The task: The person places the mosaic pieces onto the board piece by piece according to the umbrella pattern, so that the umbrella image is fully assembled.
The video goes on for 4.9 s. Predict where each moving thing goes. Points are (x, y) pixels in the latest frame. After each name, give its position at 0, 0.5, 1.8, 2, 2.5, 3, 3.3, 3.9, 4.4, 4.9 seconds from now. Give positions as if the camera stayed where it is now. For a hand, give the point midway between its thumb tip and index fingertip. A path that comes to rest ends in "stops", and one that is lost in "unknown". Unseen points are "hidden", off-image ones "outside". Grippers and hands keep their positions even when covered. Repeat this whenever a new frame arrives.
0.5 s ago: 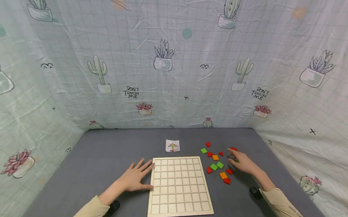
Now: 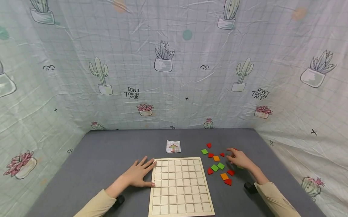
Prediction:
small red triangle tile: (222, 155) (222, 155) (223, 156) (223, 155) (222, 155) (222, 156) (220, 157) (209, 161) (199, 166) (193, 168)
right hand: (225, 154) (223, 156) (222, 158) (222, 157) (221, 157) (221, 158) (219, 158) (209, 164) (199, 168) (193, 171)

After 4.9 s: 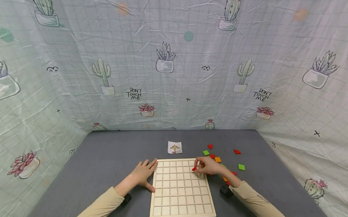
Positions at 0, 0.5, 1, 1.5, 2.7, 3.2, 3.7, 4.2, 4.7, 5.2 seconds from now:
small red triangle tile: (194, 169) (189, 170) (184, 169) (181, 170) stops
right hand: (194, 171) (188, 172) (184, 170) (180, 171) (180, 170) (180, 171) (181, 169) (192, 164) (206, 164) (219, 164)

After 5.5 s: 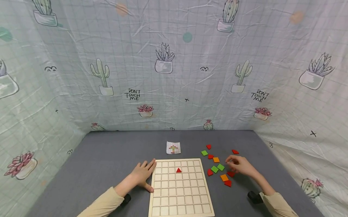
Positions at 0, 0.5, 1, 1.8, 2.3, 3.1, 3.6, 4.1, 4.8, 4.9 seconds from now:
green square tile: (240, 167) (240, 167) (240, 167) (239, 167) (239, 166) (239, 166) (235, 164) (226, 164) (215, 168) (213, 168)
right hand: (226, 164) (236, 166) (241, 170) (240, 170) (241, 170) (240, 170) (236, 167) (228, 167) (217, 171) (215, 171)

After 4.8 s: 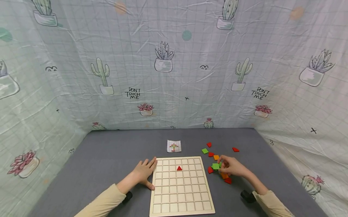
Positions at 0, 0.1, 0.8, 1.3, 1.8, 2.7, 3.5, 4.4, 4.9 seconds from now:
green square tile: (216, 166) (213, 166) (203, 168) (194, 170) (186, 172) (180, 173) stops
right hand: (217, 169) (215, 169) (205, 170) (195, 172) (188, 174) (182, 175) (182, 176) (182, 176) (186, 172)

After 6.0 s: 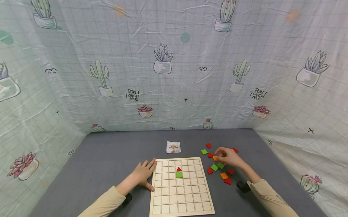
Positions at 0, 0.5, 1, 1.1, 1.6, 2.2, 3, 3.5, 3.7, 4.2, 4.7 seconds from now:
red trapezoid tile: (235, 150) (235, 150) (235, 150) (235, 150) (235, 149) (234, 150) (234, 151) (231, 152) (229, 153) (223, 154) (214, 158)
right hand: (215, 157) (228, 153) (236, 153) (236, 153) (235, 152) (233, 153) (233, 154) (230, 155) (227, 155) (221, 157) (212, 163)

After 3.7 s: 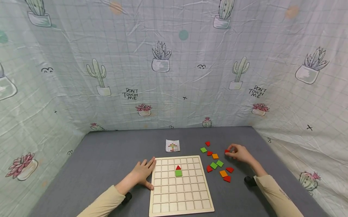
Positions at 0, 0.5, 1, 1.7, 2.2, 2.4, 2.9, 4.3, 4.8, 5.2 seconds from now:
red trapezoid tile: (228, 151) (222, 153) (213, 158) (201, 166) (196, 168) (193, 168) (188, 171) stops
right hand: (226, 154) (220, 156) (212, 161) (200, 169) (194, 171) (192, 172) (186, 174) stops

